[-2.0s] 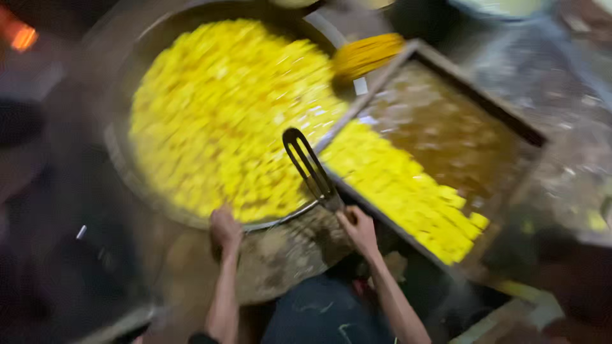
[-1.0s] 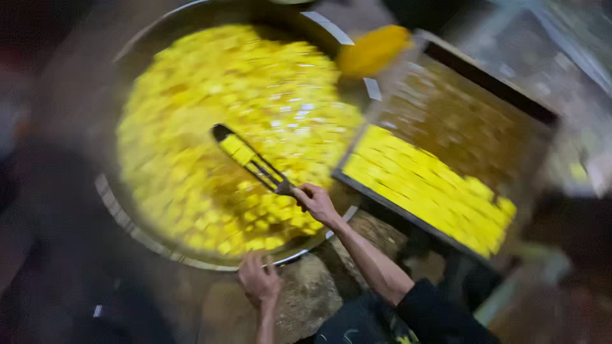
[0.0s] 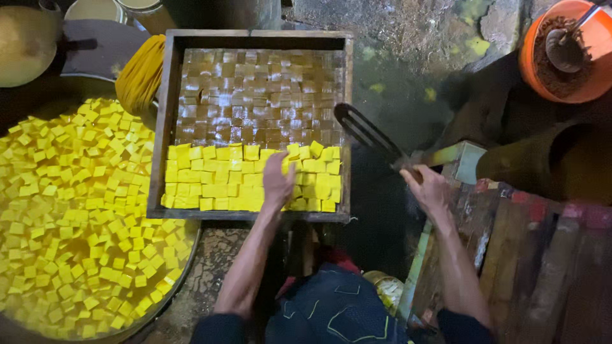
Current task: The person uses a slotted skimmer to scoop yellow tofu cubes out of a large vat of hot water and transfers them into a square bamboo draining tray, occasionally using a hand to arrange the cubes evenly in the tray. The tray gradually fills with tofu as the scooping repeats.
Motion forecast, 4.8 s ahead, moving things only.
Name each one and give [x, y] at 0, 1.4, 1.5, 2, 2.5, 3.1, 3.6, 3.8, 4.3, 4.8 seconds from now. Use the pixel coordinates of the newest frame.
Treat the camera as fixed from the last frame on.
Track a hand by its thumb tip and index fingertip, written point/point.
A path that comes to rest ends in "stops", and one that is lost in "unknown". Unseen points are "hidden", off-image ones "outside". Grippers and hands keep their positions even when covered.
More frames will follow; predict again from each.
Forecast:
black slotted skimmer: [375, 140] [415, 200] [411, 191] [231, 166] [164, 228] [130, 239] [170, 240] [179, 221] [123, 223] [176, 155]
scoop of yellow tofu cubes: hidden hidden hidden hidden hidden [102, 252] [161, 239] [173, 222] [109, 219] [161, 151]
left hand: [293, 163]/[286, 152] [319, 146]/[323, 130] [320, 159]/[323, 141] [171, 253]/[168, 257] [166, 291]/[147, 293] [189, 291]/[174, 292] [191, 290]/[178, 291] [195, 290]/[183, 291] [189, 303]/[174, 304] [176, 305]/[160, 306]
right hand: [403, 173]/[413, 170] [430, 233]/[437, 234] [431, 229]/[436, 229] [271, 187]/[276, 183] [189, 226]/[205, 219] [149, 239]/[162, 229] [198, 240]/[210, 239] [203, 230]/[217, 222] [144, 230]/[161, 226] [224, 174]/[227, 173]

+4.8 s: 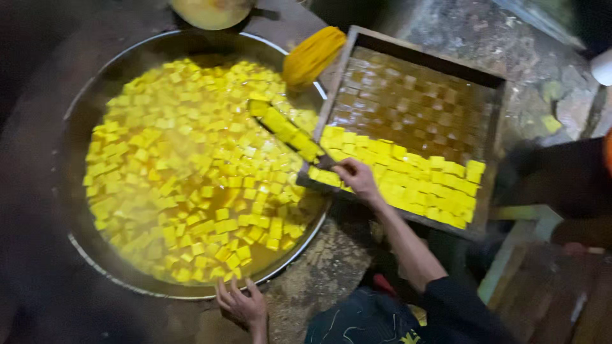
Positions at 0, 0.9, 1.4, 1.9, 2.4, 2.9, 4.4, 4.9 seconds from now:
black slotted skimmer: [296, 139] [373, 142] [437, 173] [438, 178] [268, 188] [254, 200] [257, 199] [228, 175]
scoop of yellow tofu cubes: [287, 131] [351, 142] [352, 146] [347, 137] hidden hidden hidden hidden
scoop of yellow tofu cubes: hidden hidden hidden hidden hidden hidden [251, 194] [217, 161]
left hand: [248, 279]/[234, 276] [321, 133]/[325, 115] [373, 149]/[367, 135] [363, 169]/[357, 149] [242, 256]/[222, 252] [269, 265]/[248, 261] [270, 269]/[252, 265] [272, 274]/[252, 270]
right hand: [336, 169]/[335, 169] [402, 165]/[409, 159] [450, 210]/[459, 209] [448, 215]/[449, 213] [306, 206]/[312, 206] [266, 206]/[275, 201] [278, 211]/[291, 218] [238, 185]/[246, 185]

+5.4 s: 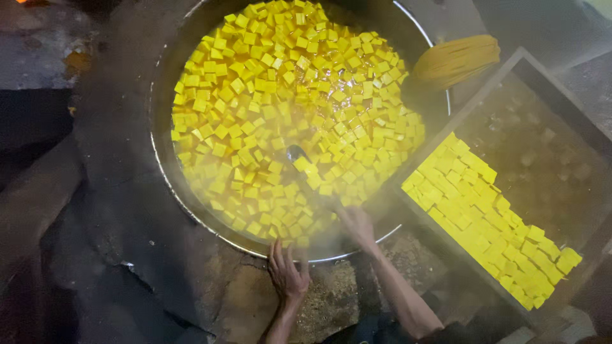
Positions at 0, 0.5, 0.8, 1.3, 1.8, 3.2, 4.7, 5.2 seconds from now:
black slotted skimmer: [314, 182] [282, 150] [321, 140] [504, 201] [524, 200] [310, 179] [315, 130] [471, 190]
scoop of yellow tofu cubes: [311, 175] [278, 139] [316, 123] [513, 197] [491, 204] hidden hidden hidden
scoop of yellow tofu cubes: hidden hidden hidden hidden hidden hidden [304, 112] [463, 174]
left hand: [304, 254]/[290, 241] [295, 255]/[280, 243] [275, 248]/[267, 245] [330, 224]/[319, 215] [464, 193]/[465, 177] [311, 240]/[295, 226] [304, 241]/[294, 231] [323, 228]/[315, 210]
right hand: [338, 210]/[341, 214] [294, 188]/[294, 177] [351, 190]/[349, 189] [528, 241]/[535, 239] [532, 245]/[543, 247] [321, 194]/[330, 199] [334, 172]/[333, 174] [492, 240]/[486, 238]

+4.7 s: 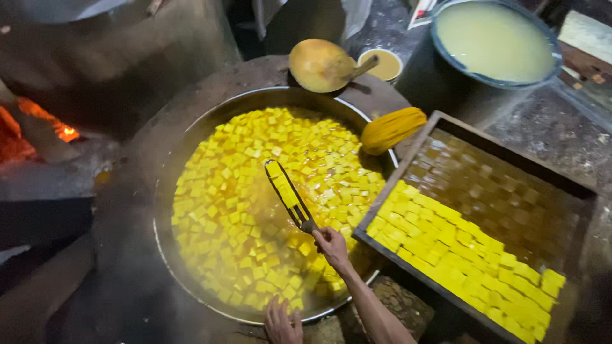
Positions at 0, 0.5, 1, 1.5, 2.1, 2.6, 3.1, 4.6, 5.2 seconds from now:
black slotted skimmer: [292, 199] [437, 228] [542, 267] [548, 271] [594, 277] [608, 319] [475, 251] [295, 240] [274, 211]
scoop of yellow tofu cubes: [283, 186] [426, 215] [526, 253] [506, 265] [513, 265] hidden hidden hidden hidden
scoop of yellow tofu cubes: hidden hidden hidden hidden hidden hidden hidden [292, 237] [268, 204]
left hand: [297, 306]/[286, 296] [312, 287]/[301, 269] [376, 289]/[372, 278] [449, 259]/[448, 248] [493, 252]/[499, 242] [530, 270]/[538, 264] [347, 257]/[345, 250] [301, 314]/[286, 305] [293, 315]/[280, 307]
right hand: [314, 231]/[314, 234] [472, 273]/[469, 274] [592, 311]/[598, 310] [597, 311]/[611, 309] outside outside [487, 309]/[482, 309] [318, 265]/[323, 270] [292, 237]/[296, 240]

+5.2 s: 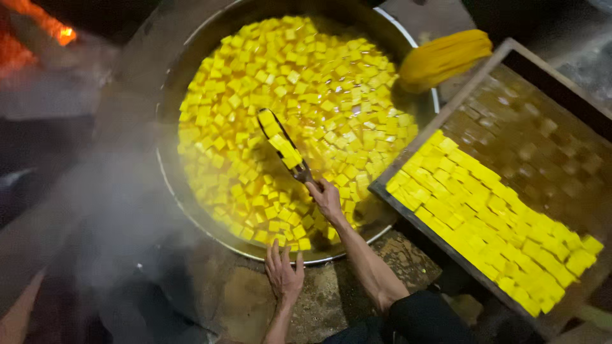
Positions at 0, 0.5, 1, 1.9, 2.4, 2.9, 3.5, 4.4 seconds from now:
black slotted skimmer: [287, 150] [459, 155] [482, 163] [491, 153] [395, 148] [330, 202] [310, 185] [307, 184]
scoop of yellow tofu cubes: [281, 140] [451, 143] [454, 151] [451, 153] hidden hidden hidden hidden
left hand: [299, 255]/[287, 246] [290, 245]/[280, 238] [395, 170]/[397, 158] [414, 185]/[411, 164] [275, 240]/[262, 232] [305, 244]/[290, 231] [310, 252]/[296, 238] [308, 251]/[295, 240]
right hand: [305, 182]/[309, 184] [487, 199]/[489, 197] [508, 199]/[521, 198] [513, 204]/[517, 202] [419, 208]/[416, 208] [353, 220]/[366, 217] [333, 208]/[342, 207] [334, 214]/[341, 212]

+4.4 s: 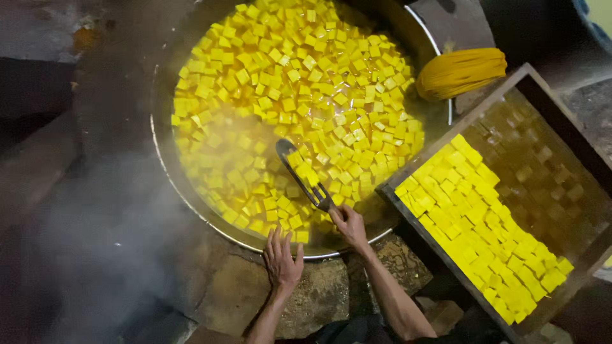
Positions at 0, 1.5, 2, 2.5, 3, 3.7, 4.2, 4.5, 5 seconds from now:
black slotted skimmer: [306, 178] [386, 153] [516, 212] [565, 216] [564, 313] [308, 172] [259, 138] [244, 139] [270, 118]
scoop of yellow tofu cubes: [304, 169] [382, 139] [506, 199] [504, 210] [484, 194] hidden hidden hidden hidden
left hand: [300, 245]/[289, 233] [283, 243]/[273, 234] [341, 230]/[335, 220] [498, 220]/[501, 206] [489, 208]/[488, 187] [280, 232]/[266, 222] [298, 248]/[279, 230] [300, 252]/[283, 233] [297, 253]/[285, 240]
right hand: [331, 212]/[336, 210] [408, 208]/[407, 204] [532, 260]/[542, 251] [549, 276]/[562, 269] outside [336, 202]/[338, 214] [277, 156]/[279, 154] [266, 158]/[277, 169] [304, 156]/[311, 169]

